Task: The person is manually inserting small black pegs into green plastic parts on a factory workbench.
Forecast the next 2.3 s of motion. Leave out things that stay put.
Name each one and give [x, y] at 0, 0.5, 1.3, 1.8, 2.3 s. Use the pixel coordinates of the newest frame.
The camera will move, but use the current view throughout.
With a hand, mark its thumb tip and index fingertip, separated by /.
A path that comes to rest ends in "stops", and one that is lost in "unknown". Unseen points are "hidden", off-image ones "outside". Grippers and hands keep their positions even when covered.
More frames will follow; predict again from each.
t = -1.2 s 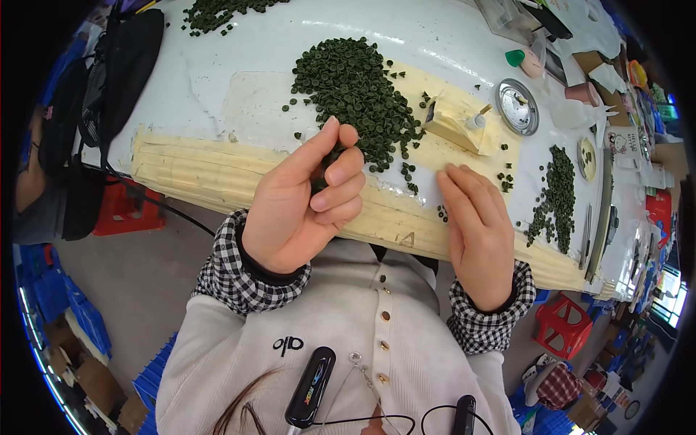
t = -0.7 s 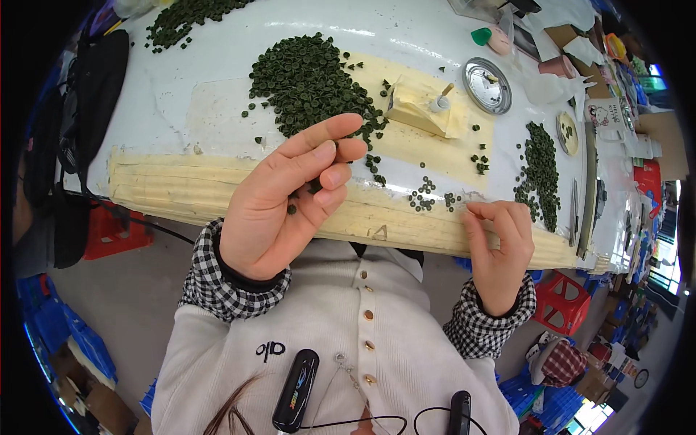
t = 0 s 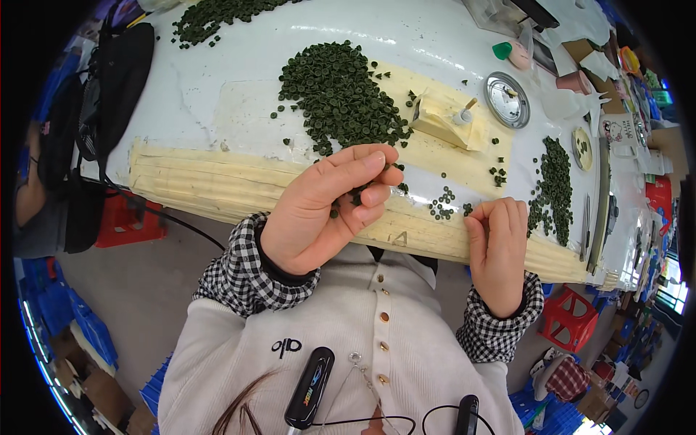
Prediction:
handful of green plastic parts: [353, 195] [360, 195] [369, 196] [366, 194] [373, 202]
single green plastic part: [398, 166] [406, 181] [421, 202] [423, 199] [431, 215]
small black peg: hidden [458, 208] [433, 202] [426, 199] hidden
left hand: [369, 158]/[394, 153] [385, 179]/[410, 167] [410, 212]/[414, 194] [411, 217]/[413, 191] [414, 214]/[424, 209]
right hand: [474, 219]/[482, 214] [457, 217]/[459, 199] [442, 216]/[450, 200] [432, 208]/[438, 195] [437, 209]/[444, 203]

